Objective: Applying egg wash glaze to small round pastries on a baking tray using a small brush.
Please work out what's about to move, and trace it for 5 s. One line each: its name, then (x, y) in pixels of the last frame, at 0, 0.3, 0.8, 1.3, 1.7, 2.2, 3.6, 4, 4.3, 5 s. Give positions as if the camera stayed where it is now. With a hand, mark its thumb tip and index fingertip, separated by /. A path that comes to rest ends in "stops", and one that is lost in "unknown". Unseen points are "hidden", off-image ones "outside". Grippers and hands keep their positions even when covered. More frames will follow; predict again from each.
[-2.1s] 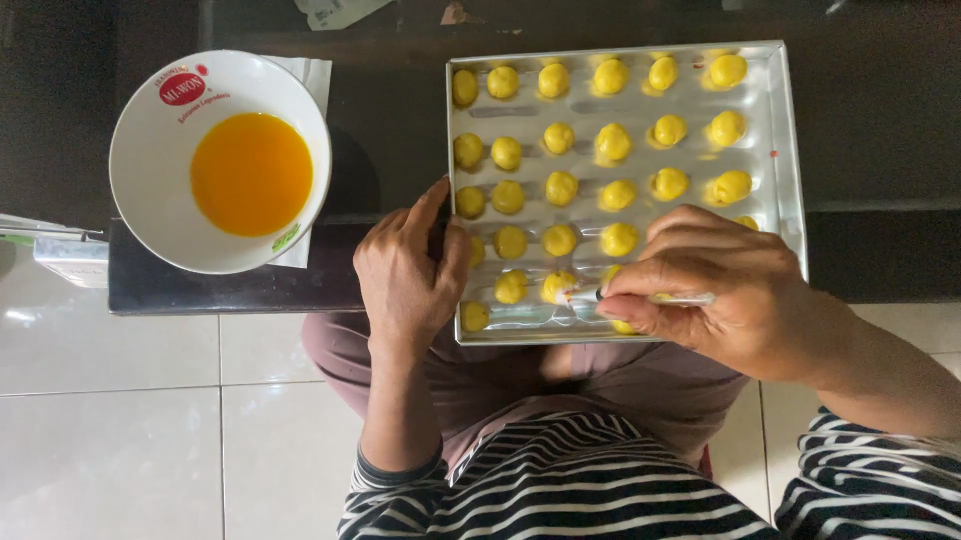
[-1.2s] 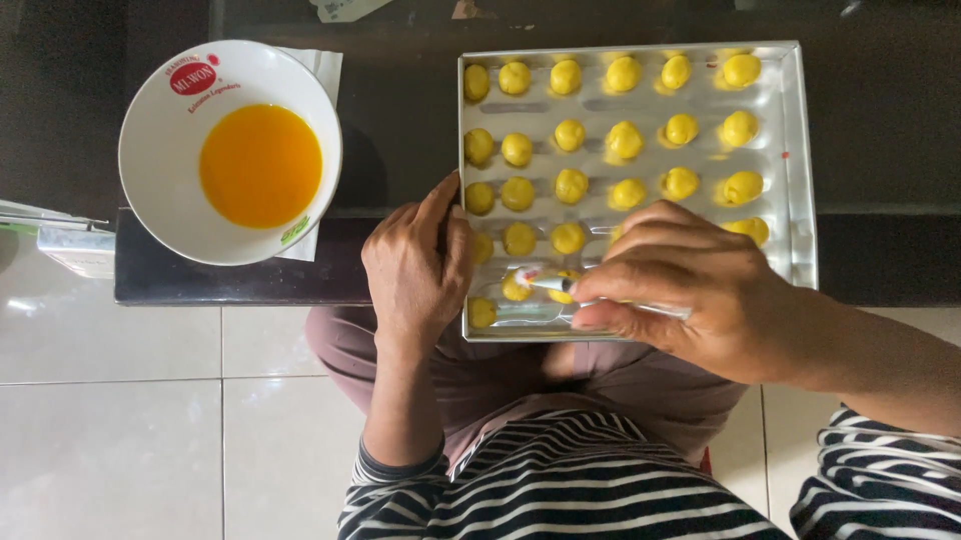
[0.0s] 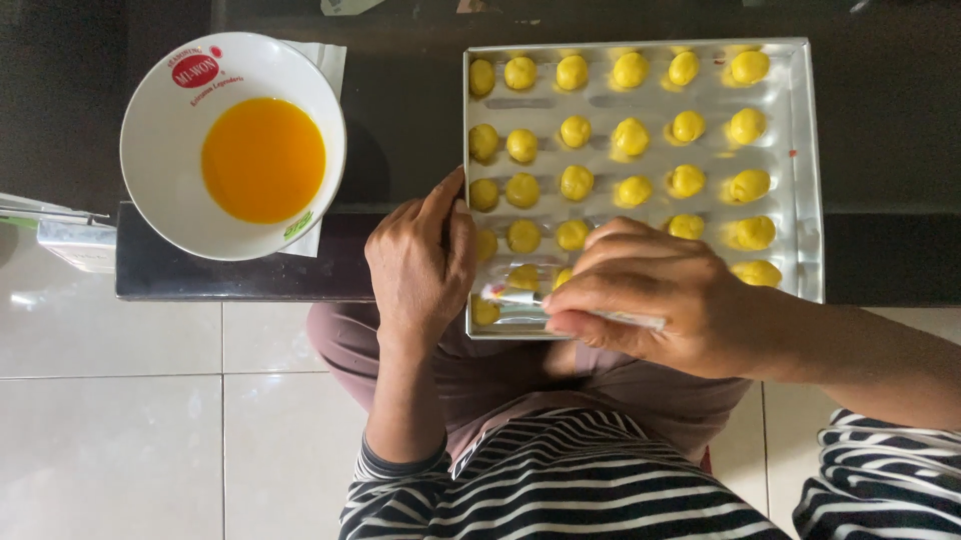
small clear-handled pastry brush: (577, 307) (579, 314) (701, 301) (769, 330) (726, 330) (836, 317) (869, 332) (921, 326) (902, 306) (914, 297)
left hand: (457, 213)/(457, 177) (458, 215)/(458, 178) (465, 218)/(460, 176) (469, 214)/(459, 172) (468, 216)/(462, 174) (469, 225)/(462, 175) stops
right hand: (562, 334)/(562, 320) (571, 341)/(562, 327) (671, 315)/(678, 309) (737, 337)/(744, 332) (700, 339)/(705, 329) (799, 299)/(804, 313) (836, 300)/(865, 336) (891, 277)/(909, 322) (868, 271)/(889, 301) (892, 245)/(906, 298)

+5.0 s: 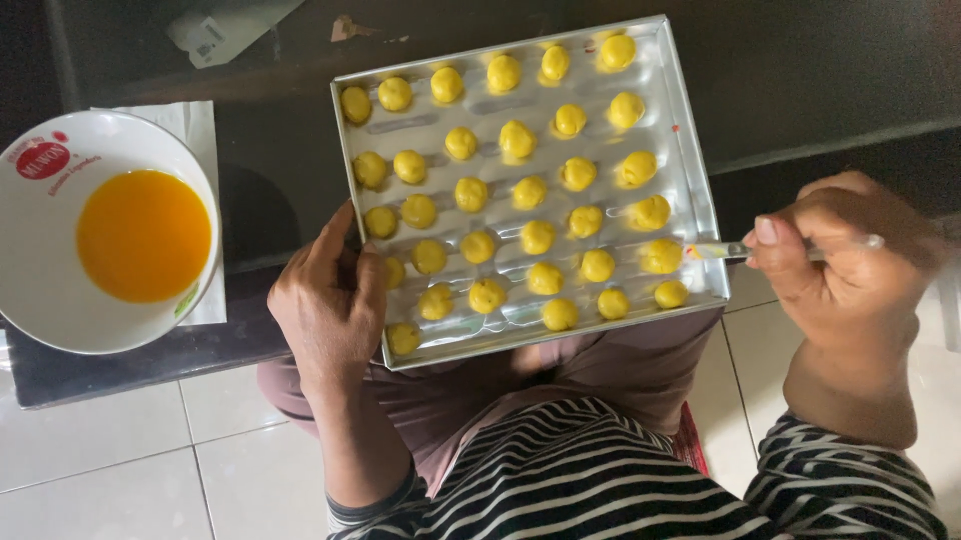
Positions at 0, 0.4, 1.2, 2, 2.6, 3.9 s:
small clear-handled pastry brush: (784, 247) (742, 257) (745, 214) (771, 123) (710, 167) (730, 68)
right hand: (756, 204)/(778, 249) (707, 229)/(745, 259) (729, 175)/(740, 210) (751, 84)/(751, 118) (678, 144)/(713, 166) (726, 32)/(724, 56)

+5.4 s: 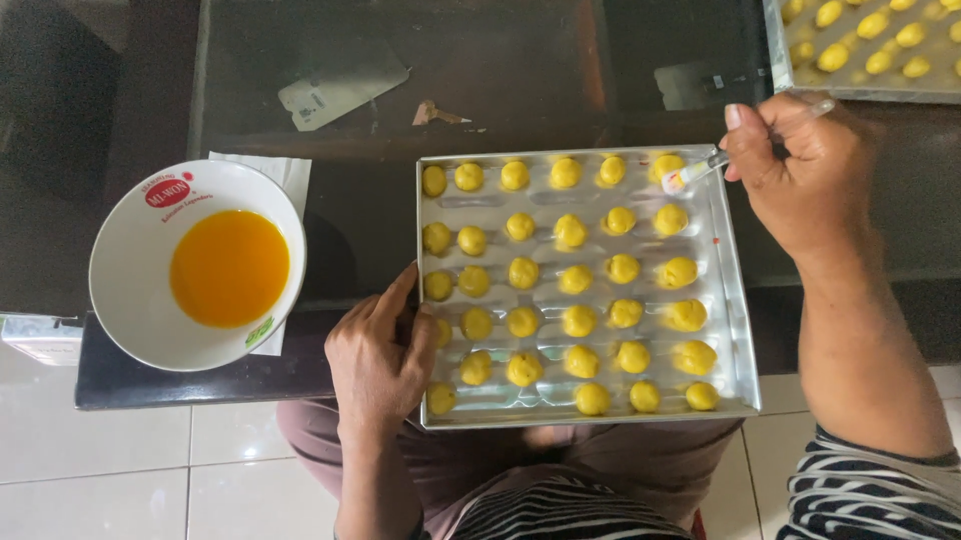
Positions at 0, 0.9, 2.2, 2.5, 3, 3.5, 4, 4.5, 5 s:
small clear-handled pastry brush: (748, 145) (682, 155) (689, 184) (704, 178) (699, 186) (682, 224) (692, 226) (681, 278) (669, 305)
right hand: (731, 118)/(740, 141) (669, 146)/(674, 155) (673, 166)/(681, 185) (686, 155)/(691, 175) (682, 165)/(684, 184) (656, 214)/(670, 223) (661, 218)/(679, 236) (648, 293)/(674, 288) (656, 337)/(658, 321)

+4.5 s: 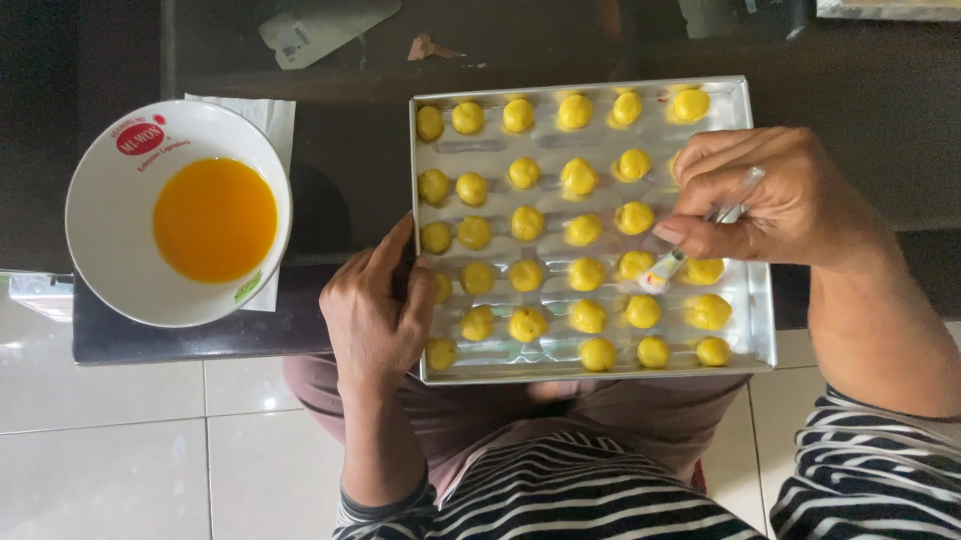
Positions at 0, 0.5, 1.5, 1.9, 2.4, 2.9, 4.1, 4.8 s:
small clear-handled pastry brush: (703, 228) (688, 258) (702, 292) (685, 281) (657, 294) (666, 253) (687, 177) (679, 170)
right hand: (665, 246)/(694, 240) (672, 292)/(676, 275) (689, 323)/(686, 316) (678, 316)/(663, 304) (643, 329)/(646, 314) (638, 272)/(651, 261) (656, 162)/(667, 179) (648, 156)/(659, 169)

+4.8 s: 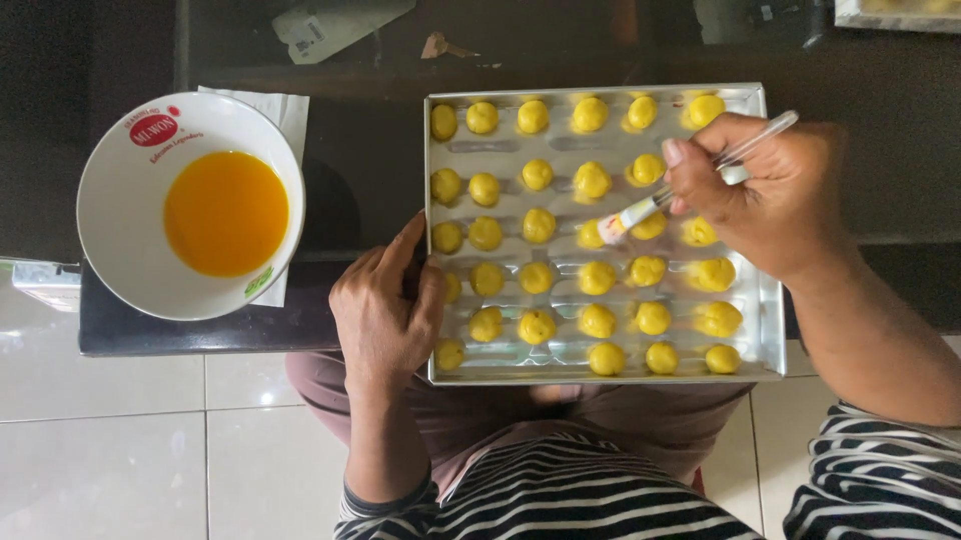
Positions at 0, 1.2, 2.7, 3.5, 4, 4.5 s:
small clear-handled pastry brush: (698, 174) (718, 128) (660, 59) (622, 110) (606, 115) (617, 151)
right hand: (668, 159)/(678, 172) (697, 111)/(700, 125) (634, 78)/(640, 61) (620, 117)/(615, 103) (608, 129)/(607, 111) (617, 156)/(618, 142)

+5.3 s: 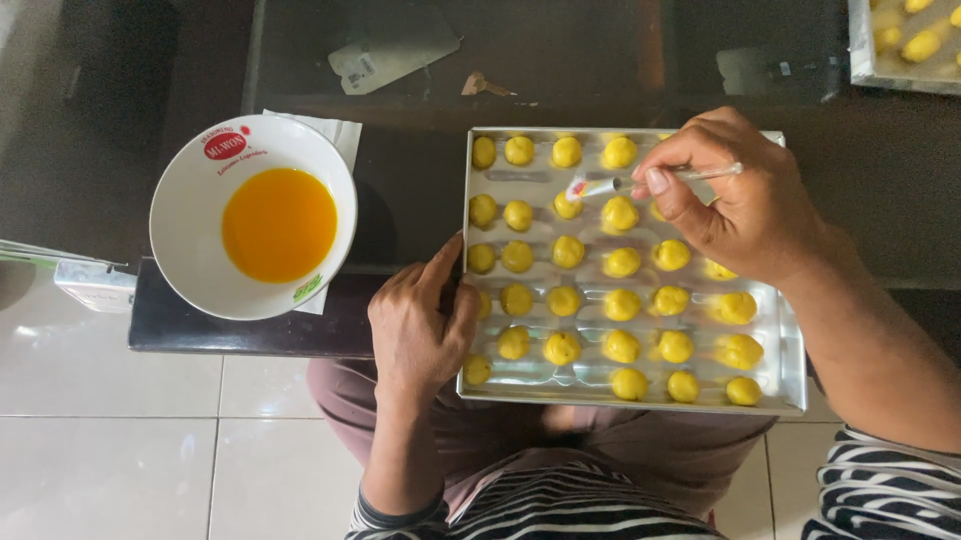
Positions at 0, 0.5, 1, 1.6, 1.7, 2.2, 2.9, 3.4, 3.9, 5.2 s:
small clear-handled pastry brush: (655, 180) (642, 219) (648, 244) (645, 266) (634, 304) (634, 294) (588, 317) (606, 272) (607, 229) (610, 200)
right hand: (649, 180)/(651, 177) (641, 220)/(636, 228) (646, 250)/(643, 259) (640, 272)/(635, 276) (635, 320)/(634, 318) (635, 306)/(623, 299) (604, 340)/(579, 329) (609, 287)/(592, 285) (611, 243)/(596, 229) (615, 213)/(602, 199)

